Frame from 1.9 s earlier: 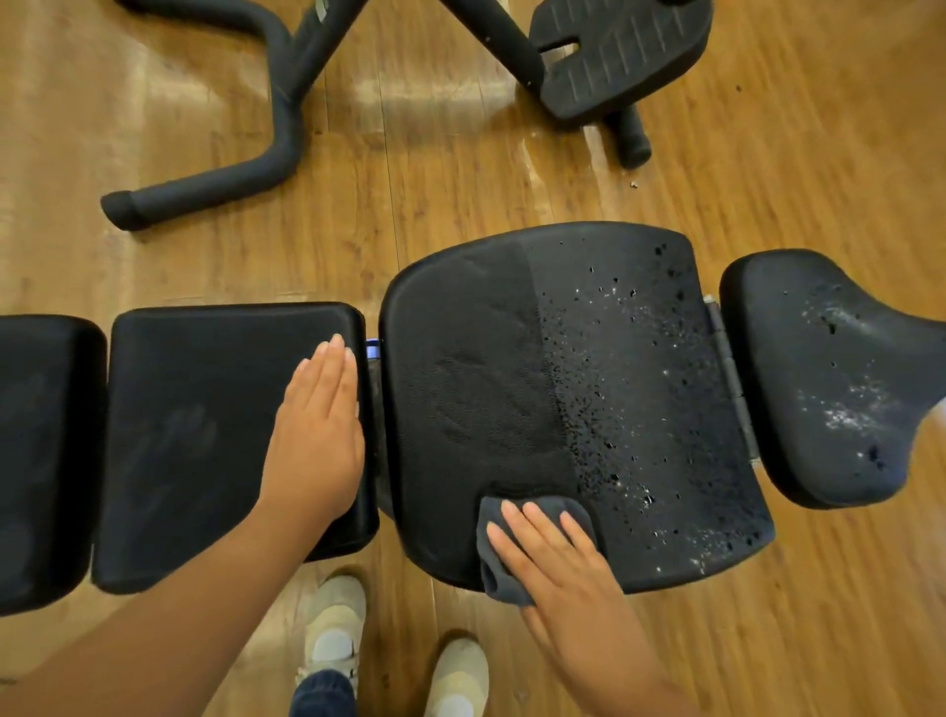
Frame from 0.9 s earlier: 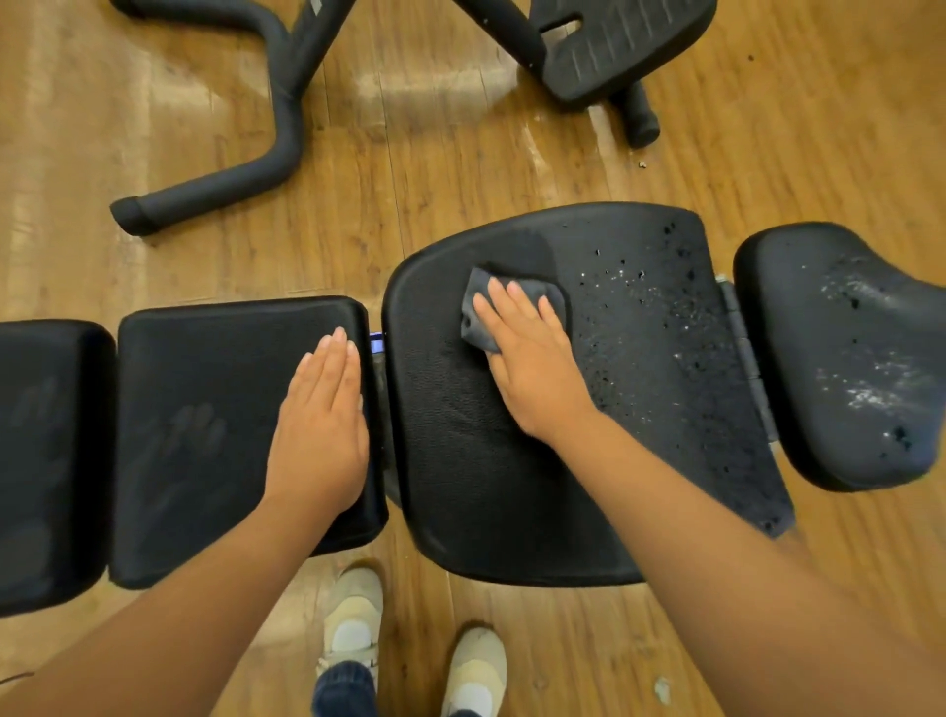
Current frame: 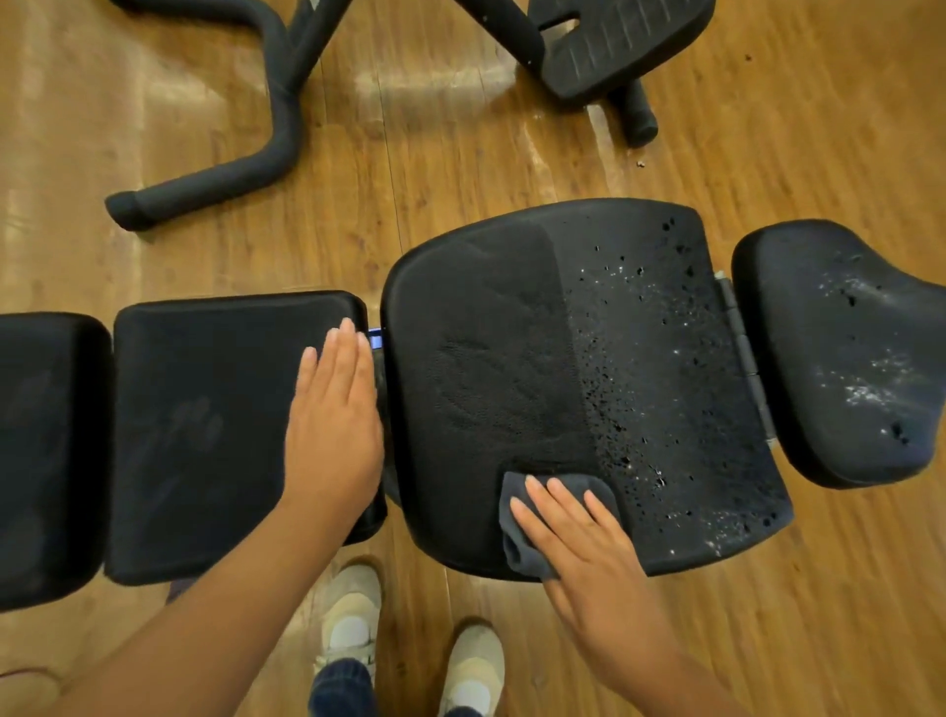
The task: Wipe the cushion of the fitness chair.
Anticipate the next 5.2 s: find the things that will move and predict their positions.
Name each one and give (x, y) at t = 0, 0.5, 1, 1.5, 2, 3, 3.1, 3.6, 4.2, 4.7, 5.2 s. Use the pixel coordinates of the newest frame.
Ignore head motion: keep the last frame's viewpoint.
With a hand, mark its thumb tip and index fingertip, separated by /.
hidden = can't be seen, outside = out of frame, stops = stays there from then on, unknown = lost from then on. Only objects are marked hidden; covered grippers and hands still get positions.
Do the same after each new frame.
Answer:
folded gray cleaning cloth: (557, 522) (557, 401) (538, 249) (597, 546) (577, 331) (601, 527) (599, 502) (575, 242) (607, 381) (646, 515) (615, 228)
left hand: (361, 385)/(352, 330) (471, 388)/(453, 343) (471, 387)/(453, 342) (469, 387)/(452, 342) (465, 404)/(466, 352) (474, 416)/(470, 362) (479, 406)/(471, 361) (479, 410)/(472, 361) (477, 410)/(472, 361) (472, 412)/(470, 361) (481, 403)/(472, 358)
right hand: (545, 572)/(513, 494) (536, 435)/(521, 380) (518, 281)/(507, 233) (581, 600)/(549, 527) (555, 356)/(544, 308) (584, 576)/(550, 512) (585, 555)/(550, 483) (558, 271)/(541, 223) (593, 419)/(568, 363) (639, 567)/(598, 493) (604, 259)/(586, 213)

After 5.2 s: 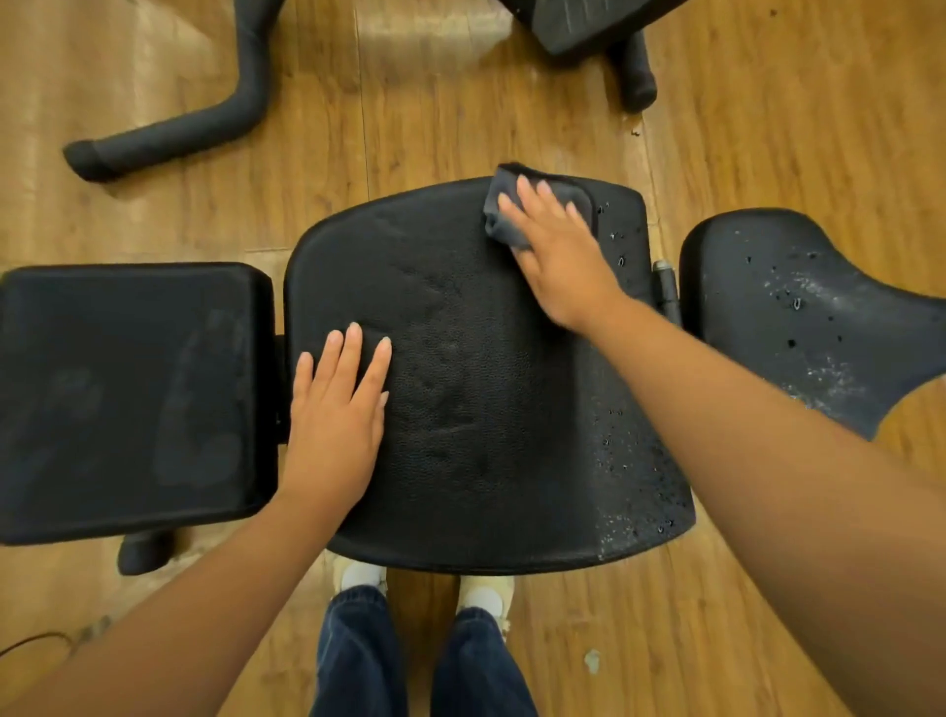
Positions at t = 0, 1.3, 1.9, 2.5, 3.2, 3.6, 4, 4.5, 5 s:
folded gray cleaning cloth: (538, 208) (570, 296) (564, 232) (597, 550) (618, 331) (616, 206) (630, 341) (659, 519) (627, 241)
left hand: (377, 388)/(375, 340) (378, 390)/(373, 343) (376, 389)/(374, 343) (464, 416)/(449, 360) (539, 434)/(514, 382) (543, 420)/(514, 381) (538, 432)/(514, 379) stops
right hand: (524, 243)/(509, 190) (554, 328)/(538, 275) (540, 266)/(529, 210) (575, 612)/(556, 512) (590, 362)/(593, 302) (593, 232)/(590, 182) (606, 370)/(601, 317) (623, 561)/(622, 479) (604, 264)/(604, 216)

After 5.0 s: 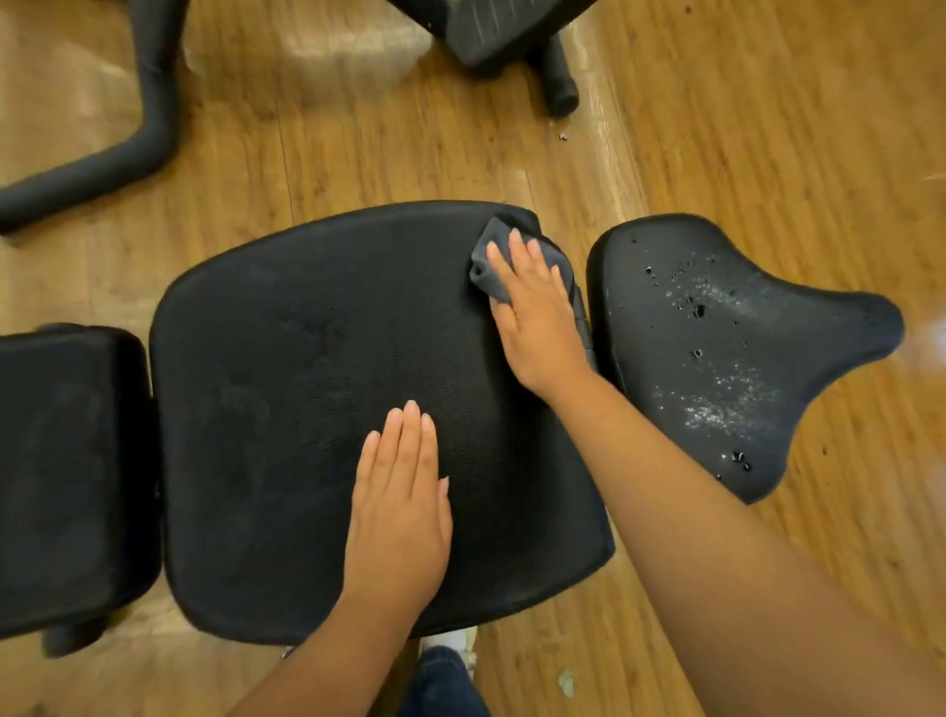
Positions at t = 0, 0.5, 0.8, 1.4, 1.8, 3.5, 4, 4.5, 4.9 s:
folded gray cleaning cloth: (519, 263) (517, 247) (535, 465) (554, 427) (528, 211) (211, 263) (167, 325) (398, 208) (510, 234)
right hand: (498, 288)/(494, 239) (493, 278)/(489, 225) (511, 509)/(498, 441) (523, 453)/(541, 394) (513, 222)/(540, 187) (171, 286)/(170, 236) (149, 364)/(122, 307) (371, 221)/(367, 169) (487, 257)/(494, 203)

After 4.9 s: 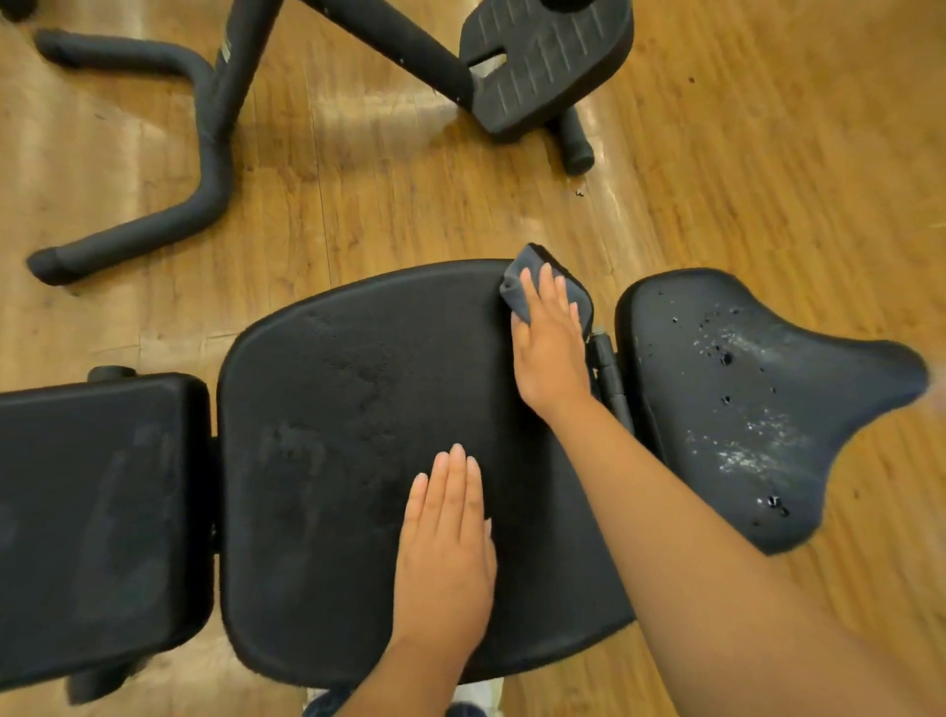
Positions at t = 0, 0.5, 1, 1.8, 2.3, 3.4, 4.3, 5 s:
folded gray cleaning cloth: (545, 290) (594, 410) (623, 511) (634, 581) (588, 630) (473, 663) (502, 649) (627, 586)
left hand: (482, 518)/(460, 467) (478, 520)/(457, 466) (479, 519)/(458, 462) (479, 520)/(462, 461) (479, 511)/(472, 454) (391, 613)/(436, 564) stops
right hand: (524, 310)/(530, 262) (571, 431)/(578, 380) (596, 536)/(602, 477) (597, 584)/(632, 544) (535, 629)/(602, 612) (418, 655)/(488, 651) (455, 657)/(513, 624) (608, 580)/(654, 554)

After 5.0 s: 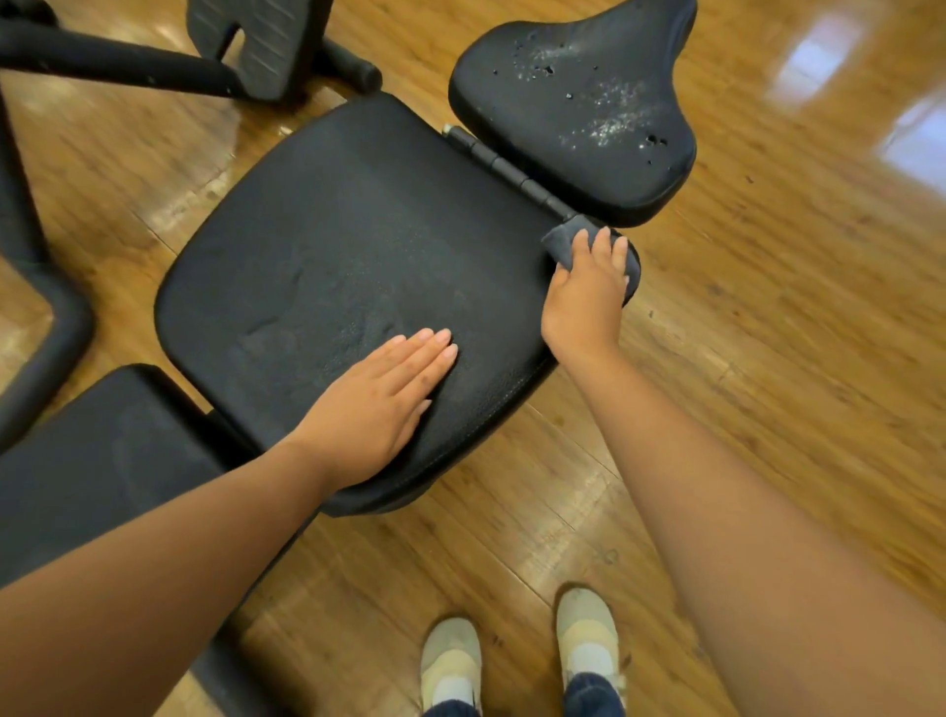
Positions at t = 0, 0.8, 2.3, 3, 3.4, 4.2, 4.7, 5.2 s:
folded gray cleaning cloth: (590, 259) (503, 341) (568, 173) (453, 63) (558, 145) (528, 69) (531, 65) (645, 143)
left hand: (427, 392)/(445, 345) (445, 395)/(427, 354) (477, 161)/(446, 179) (479, 178)/(443, 178) (481, 184)/(442, 178) (482, 185)/(442, 177) (482, 180)/(441, 172) (545, 143)/(504, 119)
right hand: (572, 262)/(591, 223) (477, 366)/(491, 317) (580, 216)/(541, 179) (446, 91)/(422, 54) (576, 174)/(534, 145) (534, 104)/(504, 63) (541, 96)/(503, 60) (671, 164)/(616, 149)

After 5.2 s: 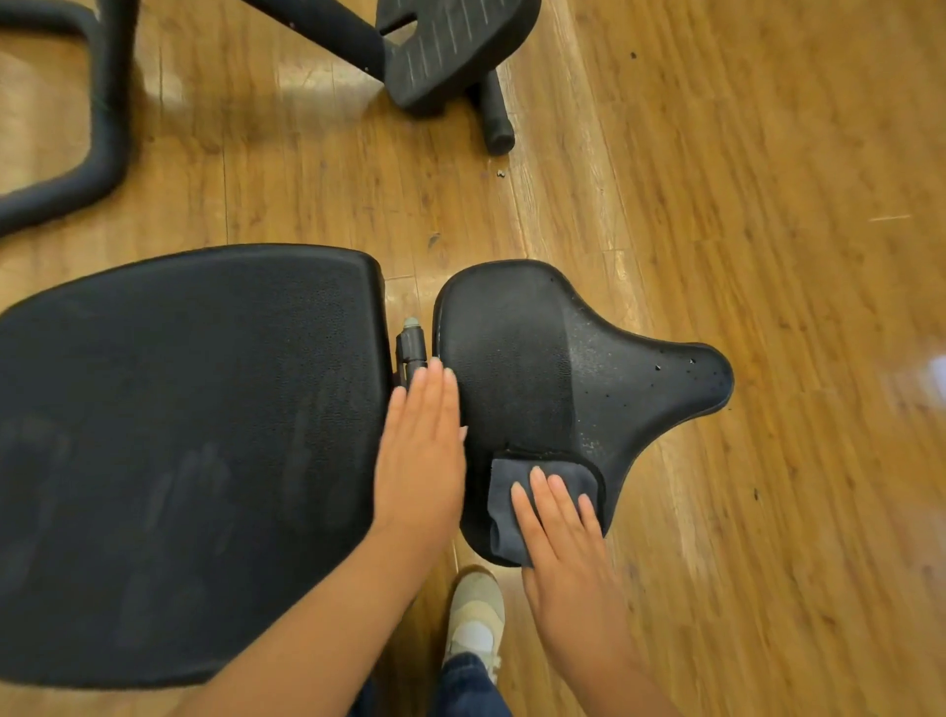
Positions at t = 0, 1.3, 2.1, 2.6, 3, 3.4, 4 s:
folded gray cleaning cloth: (542, 509) (560, 543) (582, 310) (573, 333) (575, 527) (568, 531) (704, 347)
right hand: (538, 557)/(518, 484) (545, 590)/(541, 505) (563, 328)/(565, 278) (561, 364)/(552, 313) (555, 567)/(559, 489) (550, 547)/(573, 491) (684, 343)/(697, 317)

